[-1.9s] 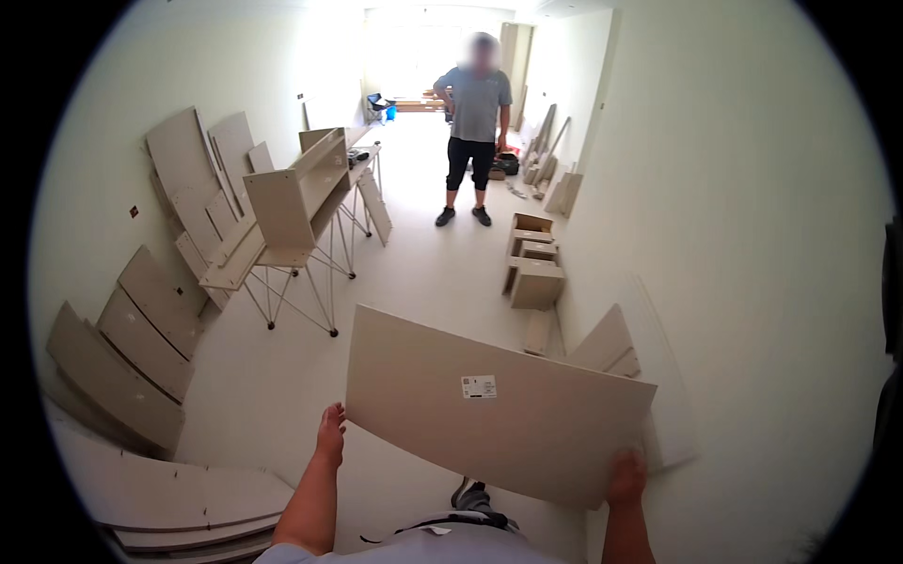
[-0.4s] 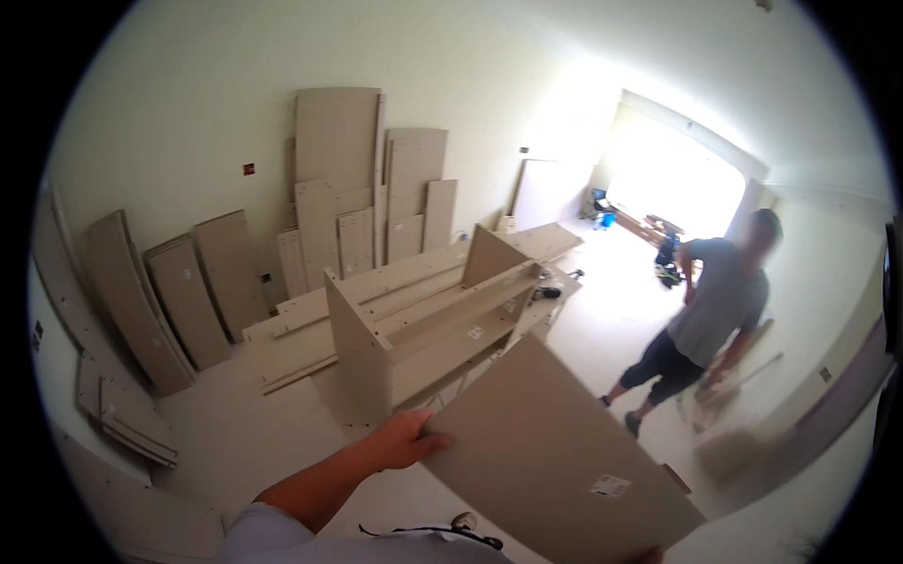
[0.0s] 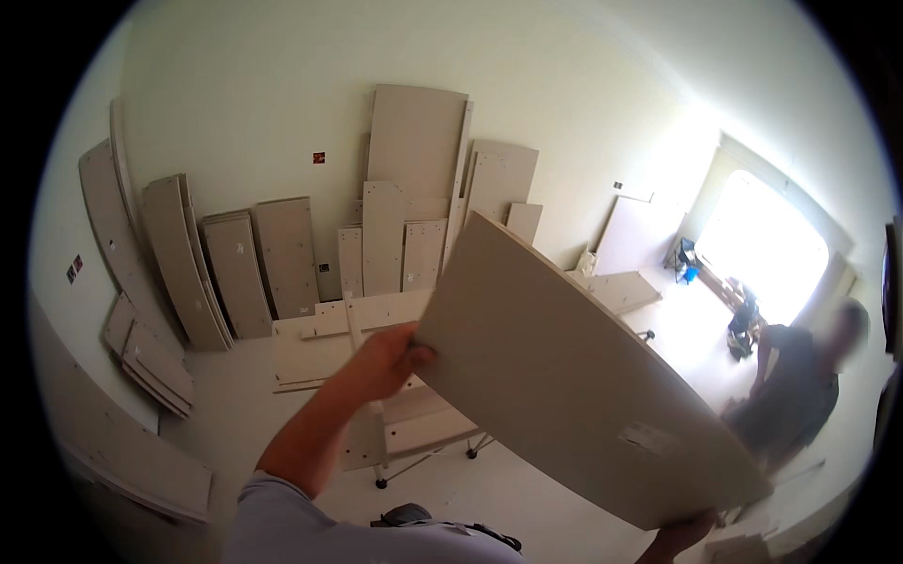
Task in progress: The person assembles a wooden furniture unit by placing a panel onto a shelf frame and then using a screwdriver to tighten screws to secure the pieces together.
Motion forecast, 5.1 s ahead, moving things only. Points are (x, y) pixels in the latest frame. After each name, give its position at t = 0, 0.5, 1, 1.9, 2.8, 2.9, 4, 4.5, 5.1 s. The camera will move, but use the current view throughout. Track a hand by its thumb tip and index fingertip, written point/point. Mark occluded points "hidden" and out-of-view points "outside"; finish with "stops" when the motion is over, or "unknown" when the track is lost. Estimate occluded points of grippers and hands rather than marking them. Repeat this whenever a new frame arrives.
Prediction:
thin rectangular back panel with label: (571, 378) (496, 286) (460, 261) (446, 249) (453, 246) (454, 245) (446, 250) (444, 246) (463, 270)
left hand: (432, 349)/(434, 336) (360, 276)/(361, 277) (332, 288)/(332, 297) (300, 304)/(293, 311) (320, 307)/(314, 294) (319, 307)/(315, 293) (318, 315)/(315, 309) (335, 238)/(309, 221) (409, 229)/(390, 246)
right hand: (711, 504)/(706, 491) (657, 331)/(653, 329) (597, 263)/(590, 263) (547, 232)/(535, 231) (550, 232)/(538, 230) (550, 232)/(538, 230) (522, 213)/(528, 201) (528, 219)/(538, 207) (511, 249)/(520, 238)

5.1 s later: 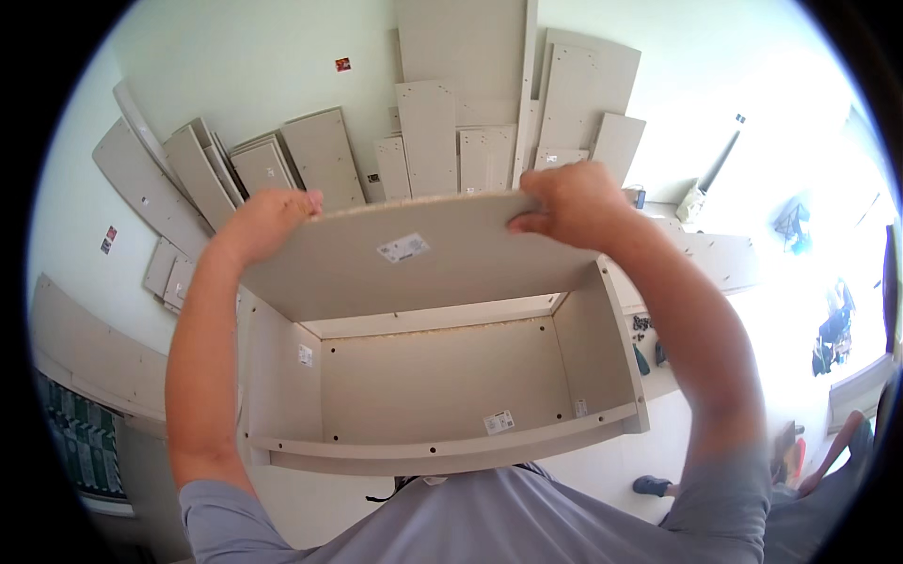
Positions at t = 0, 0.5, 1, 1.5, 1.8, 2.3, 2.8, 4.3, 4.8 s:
thin rectangular back panel with label: (416, 261) (433, 304) (424, 304) (417, 296) (418, 303) (427, 304) stops
left hand: (315, 197)/(306, 220) (353, 265)/(345, 276) (357, 260)/(349, 269) (273, 185)/(295, 185) (321, 241)/(317, 234) (284, 255)/(286, 244) (294, 296)/(280, 262) (461, 433)/(446, 421) (491, 422)/(478, 423)
right hand: (518, 225)/(545, 202) (506, 286)/(526, 271) (504, 151)/(530, 165) (489, 228)/(512, 238) (491, 229)/(511, 238) (575, 235)/(580, 226) (614, 352)/(631, 330) (633, 440)/(635, 428) (634, 405)/(633, 396)

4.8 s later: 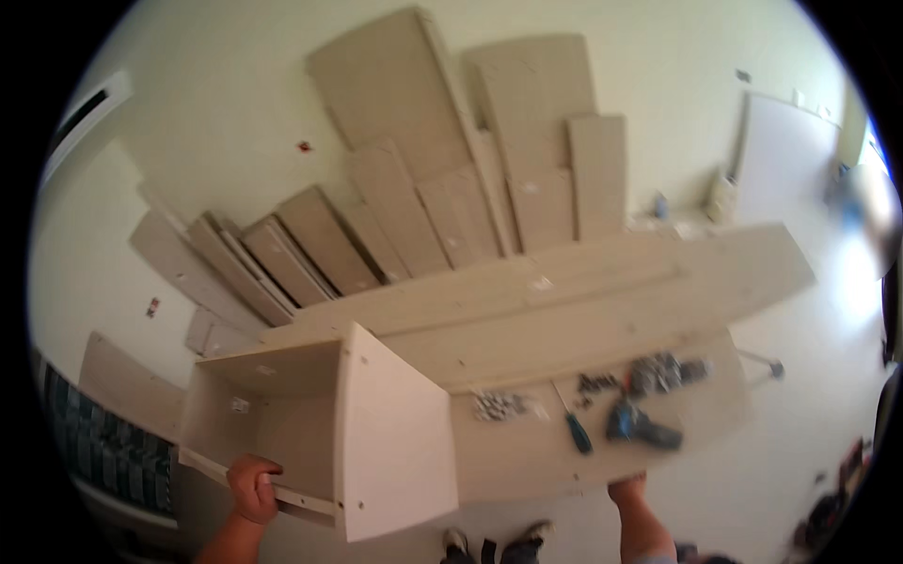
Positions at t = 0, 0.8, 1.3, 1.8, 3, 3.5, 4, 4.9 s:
thick top panel with rounded corners: (607, 483) (604, 496) (485, 543) outside (273, 488) (155, 427) (180, 327) (229, 359)
left hand: (267, 472)/(275, 472) (288, 477)/(284, 474) (315, 541)/(306, 536) outside (212, 544)/(227, 524) (113, 430)/(131, 415) (122, 359)/(132, 341) (150, 327)/(154, 321)
right hand: (616, 474)/(618, 463) (626, 518)/(627, 515) outside outside outside unknown

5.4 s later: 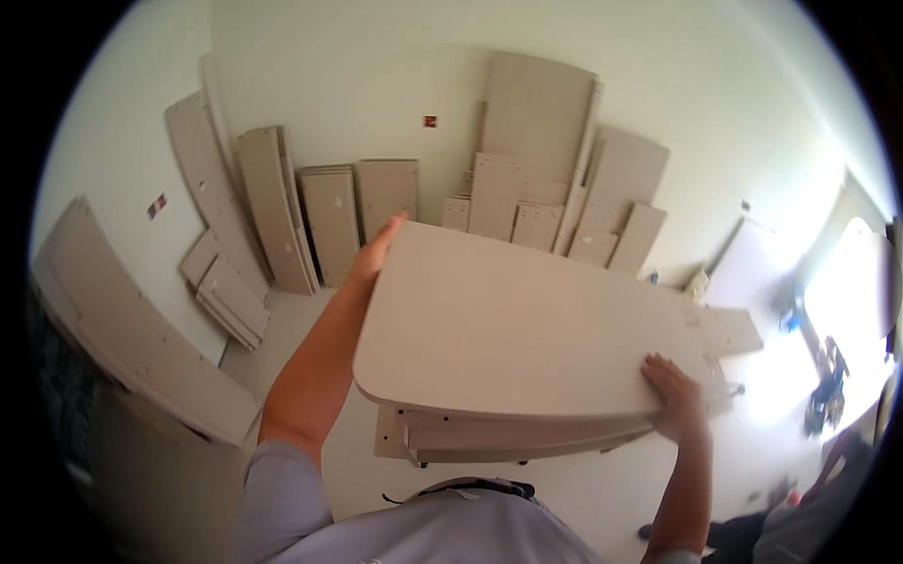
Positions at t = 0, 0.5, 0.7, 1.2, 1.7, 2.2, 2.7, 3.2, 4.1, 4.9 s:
thick top panel with rounded corners: (522, 331) (536, 349) (550, 350) (603, 325) (558, 307) (565, 326) (570, 303) (611, 308) (547, 350) (562, 354)
left hand: (391, 214)/(408, 213) (393, 267)/(411, 259) (402, 274)/(412, 262) (362, 366)/(362, 326) (412, 462)/(385, 402) (437, 463)/(396, 392) (440, 449)/(391, 377) (396, 449)/(368, 397) (377, 391)/(409, 403) (562, 390)/(539, 340)
right hand: (651, 408)/(649, 367) (655, 411)/(649, 381) (656, 406)/(655, 382) (663, 405)/(664, 374) (653, 405)/(663, 372) (659, 404)/(661, 367) (668, 404)/(680, 363) (660, 406)/(665, 374) (644, 417)/(646, 379) (631, 476)/(633, 469)

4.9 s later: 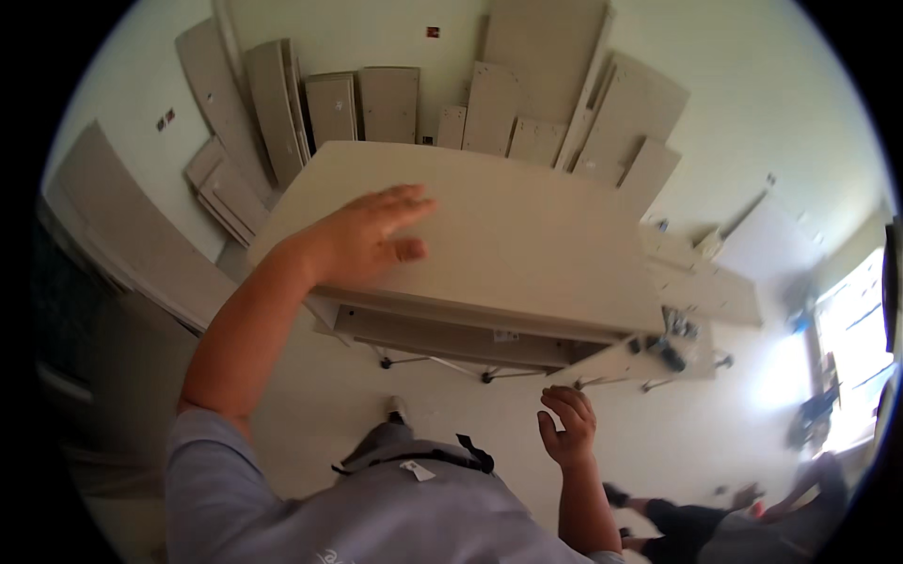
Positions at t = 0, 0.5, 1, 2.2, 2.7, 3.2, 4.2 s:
thick top panel with rounded corners: (473, 240) (500, 224) (502, 219) (541, 260) stops
left hand: (420, 259)/(422, 207) (367, 234)/(362, 216) (355, 221)/(349, 206) (452, 197)/(450, 150) (465, 222)/(451, 198) (488, 144)/(469, 142) (505, 182)/(487, 180)
right hand: (542, 410)/(545, 401) (452, 511)/(455, 506) (464, 448)/(467, 440) (481, 378)/(468, 362) (452, 542)/(452, 543) (472, 496)/(470, 494) (552, 445)/(550, 445)

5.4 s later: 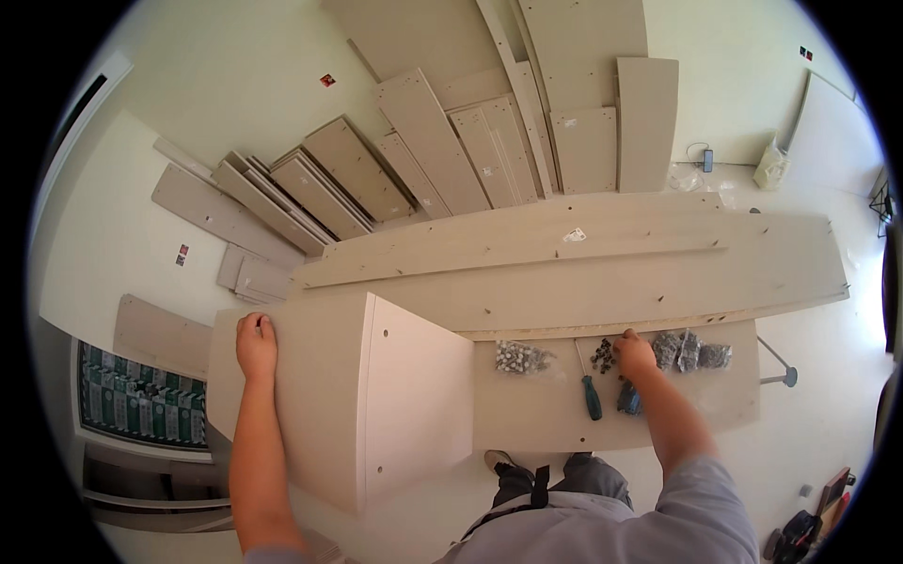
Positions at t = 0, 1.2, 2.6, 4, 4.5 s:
teal-handled screwdriver: (590, 391) (590, 391) (580, 438) (552, 455) (514, 463)
handful of small dark cam lock screws: (621, 347) (504, 458) (504, 460) (482, 473) (433, 473)
left hand: (266, 319)/(263, 316) (492, 445)/(507, 443) (504, 445)/(512, 438) (478, 467)/(483, 460) (421, 469)/(433, 458)
right hand: (626, 355)/(619, 351) (528, 456)/(519, 445) (615, 444)/(603, 426) (598, 448)/(575, 438) (558, 459)/(536, 443)

